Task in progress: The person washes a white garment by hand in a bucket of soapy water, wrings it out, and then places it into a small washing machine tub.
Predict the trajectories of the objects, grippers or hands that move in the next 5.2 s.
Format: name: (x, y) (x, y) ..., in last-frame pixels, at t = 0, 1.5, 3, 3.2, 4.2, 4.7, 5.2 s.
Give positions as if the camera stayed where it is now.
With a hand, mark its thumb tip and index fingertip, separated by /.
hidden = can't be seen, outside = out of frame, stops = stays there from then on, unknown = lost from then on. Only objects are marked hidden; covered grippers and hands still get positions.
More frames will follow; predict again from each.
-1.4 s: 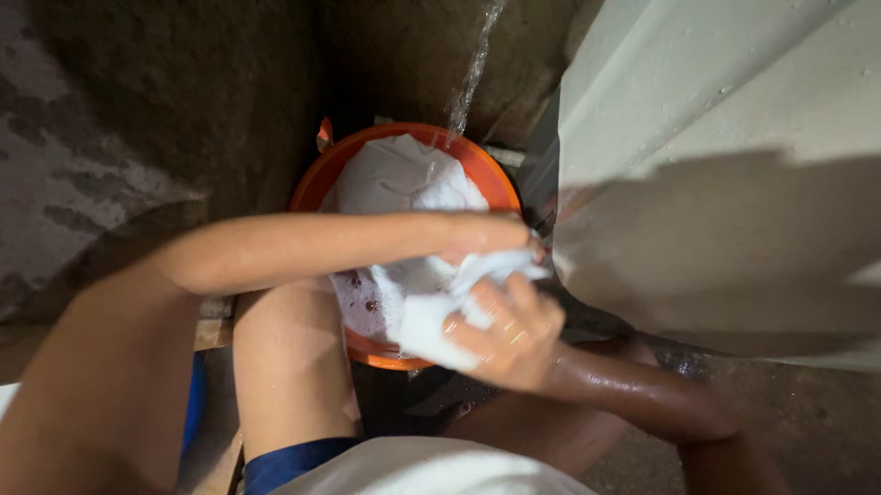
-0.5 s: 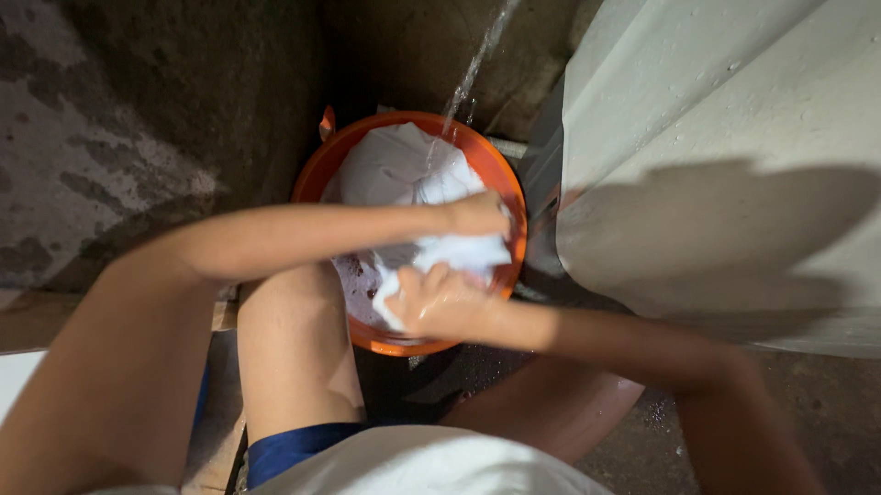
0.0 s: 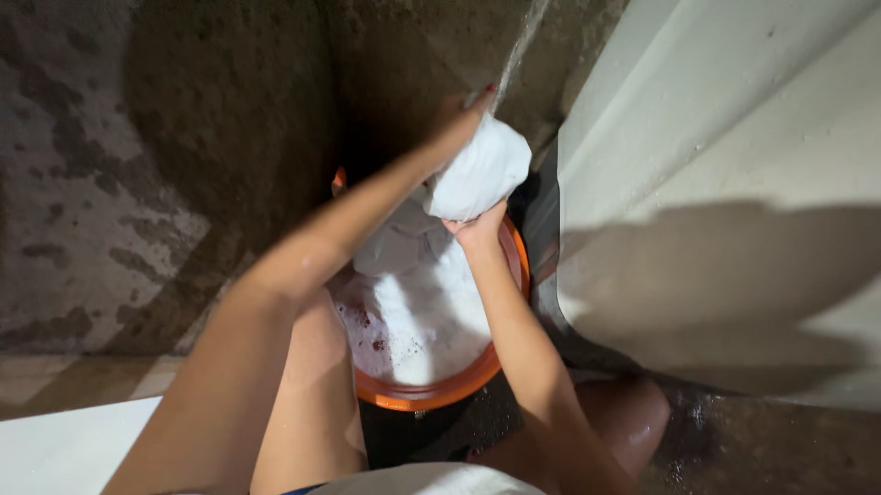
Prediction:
small white garment: (482, 168) (467, 221) (455, 137) (464, 120) (478, 133) (459, 151) (479, 147)
left hand: (489, 88)/(485, 116) (502, 186)/(517, 199) (481, 109)/(490, 110) (474, 66)/(477, 68) (462, 114)/(463, 100) (474, 129)/(494, 134) (459, 127)/(474, 120)
right hand: (497, 168)/(473, 158) (439, 264)/(425, 256) (452, 170)/(451, 135) (437, 211)/(470, 153) (507, 117)/(489, 97) (453, 172)/(463, 157) (523, 128)/(530, 125)

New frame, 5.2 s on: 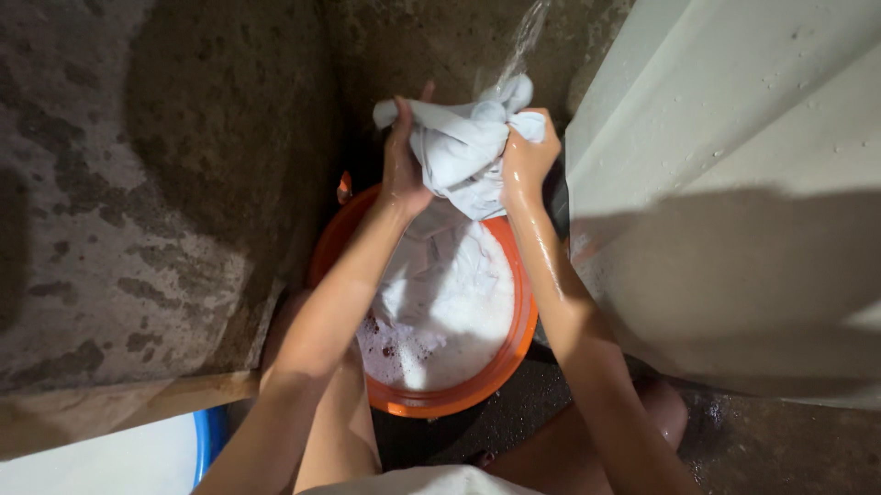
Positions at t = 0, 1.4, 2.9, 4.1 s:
small white garment: (465, 148) (434, 212) (357, 150) hidden
left hand: (442, 131)/(457, 122) (444, 185)/(457, 191) (336, 35)/(371, 64) unknown
right hand: (507, 124)/(514, 121) (435, 259)/(430, 228) (481, 62)/(450, 86) unknown

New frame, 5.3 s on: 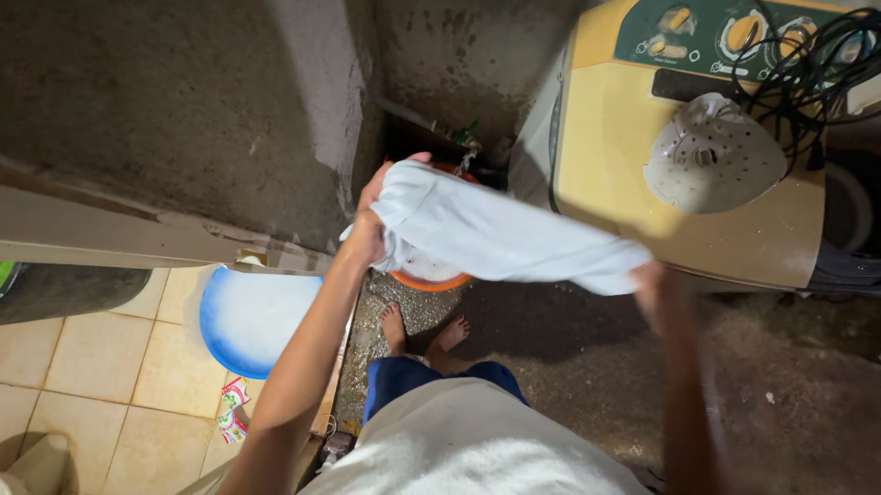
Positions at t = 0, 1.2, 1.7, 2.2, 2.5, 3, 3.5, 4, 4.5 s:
small white garment: (489, 231) (453, 270) (446, 241) (440, 264) (452, 273) (457, 235) (492, 222) (676, 296) (865, 306)
left hand: (409, 198)/(417, 165) (432, 236)/(450, 229) (417, 210)/(434, 203) (410, 237)/(435, 231) (463, 248)/(466, 242) (477, 215)/(476, 213) (466, 173)/(483, 177) (678, 260)/(719, 230) (758, 241)/(768, 203)
right hand: (638, 272)/(644, 258) (487, 263)/(458, 246) (488, 249)/(431, 242) (441, 294)/(451, 257) (429, 332)/(411, 324) (409, 262)/(402, 249) (488, 258)/(530, 205) (710, 317)/(697, 283) outside

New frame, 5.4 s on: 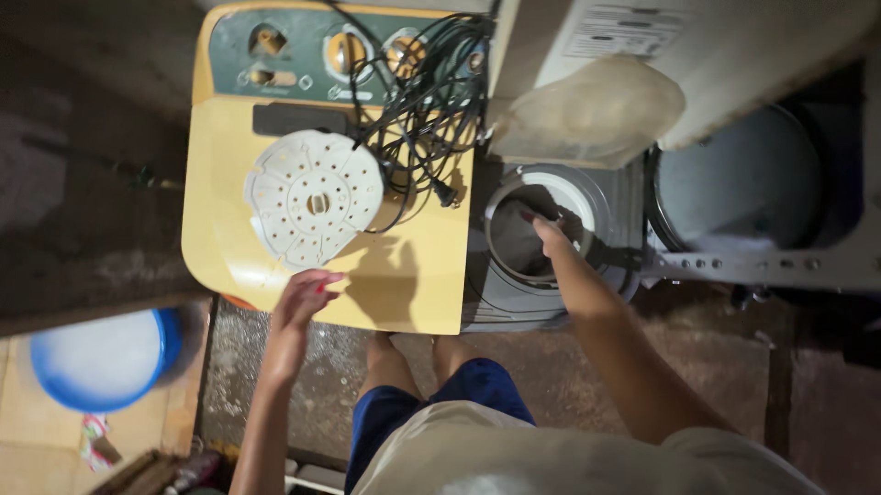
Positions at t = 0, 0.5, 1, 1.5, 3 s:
left hand: (320, 290)/(328, 275) (257, 313)/(267, 300) (82, 383)/(97, 363) (23, 339)/outside (173, 315)/(167, 290)
right hand: (524, 210)/(558, 215) (521, 217)/(521, 216) (190, 290)/(174, 272) (50, 325)/outside (168, 201)/(162, 197)

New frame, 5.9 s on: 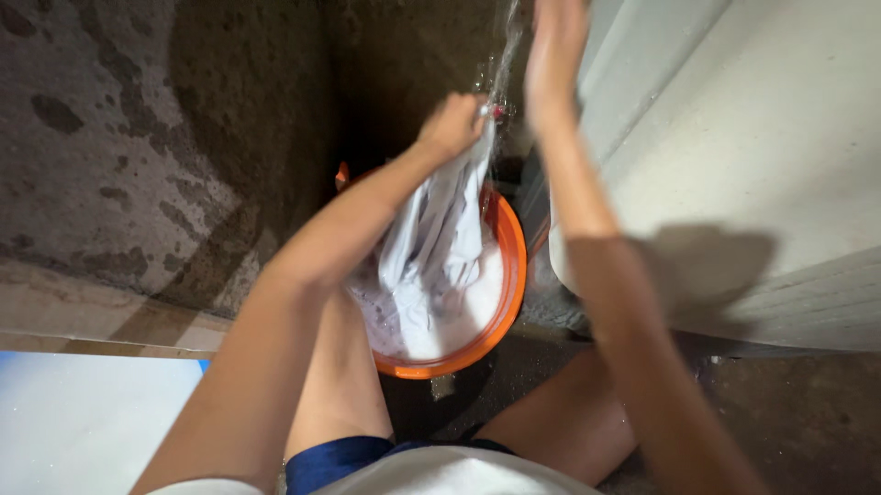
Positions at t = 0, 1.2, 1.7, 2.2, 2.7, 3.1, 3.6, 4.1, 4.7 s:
large white garment: (438, 220) (446, 164) (456, 165) (447, 135) (442, 127) (439, 146) (428, 166) (451, 172) (448, 221)
left hand: (485, 118)/(489, 100) (440, 141)/(422, 128) (496, 109)/(497, 67) (443, 35)/(451, 35) (335, 43)/(374, 34) (343, 34)/(386, 35) (456, 109)/(453, 98) (453, 136)/(443, 133) (471, 107)/(486, 112)
right hand: outside (446, 81)/(445, 76) (474, 45)/(480, 38) (413, 190)/(479, 125) (493, 112)/(481, 101) (459, 164)/(475, 141) (456, 126)/(485, 75) (489, 84)/(499, 86) (448, 124)/(461, 121)

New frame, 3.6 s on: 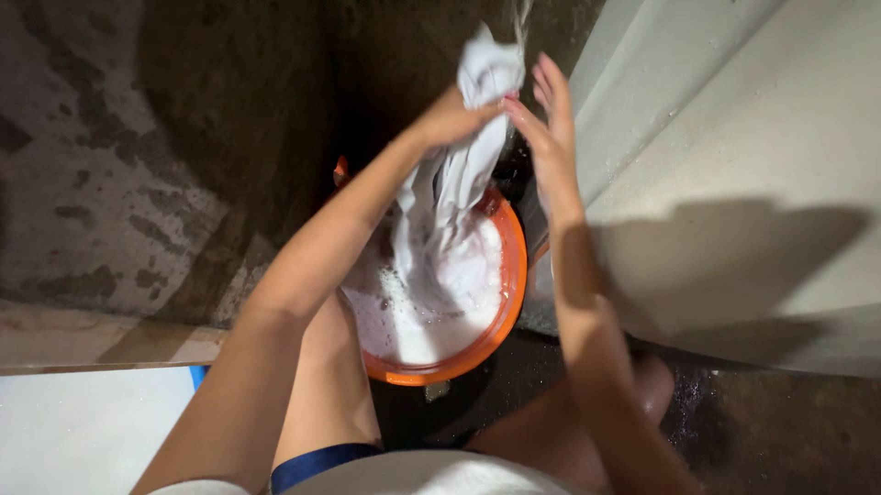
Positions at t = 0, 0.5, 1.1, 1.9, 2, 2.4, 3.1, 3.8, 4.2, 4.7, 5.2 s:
large white garment: (461, 158) (485, 169) (473, 218) (473, 210) (484, 203) (487, 150) (490, 183) (493, 190) (476, 191) (498, 221) (484, 233)
left hand: (503, 102)/(500, 90) (497, 130)/(486, 126) (517, 102)/(531, 110) (539, 172)/(532, 110) (533, 137)/(530, 121) (490, 74)/(495, 87) (411, 216)/(394, 198) (512, 180)/(513, 123) (490, 165)/(483, 116) (498, 203)/(497, 191) (486, 249)/(490, 249)
right hand: (501, 119)/(540, 70) (546, 79)/(555, 82) (492, 117)/(506, 115) (526, 79)/(520, 94) (526, 85)/(527, 78) (447, 212)/(494, 184) (540, 135)/(539, 140) (511, 165)/(522, 123) (546, 236)/(540, 215) (535, 237)/(500, 224) (532, 214)/(491, 197)

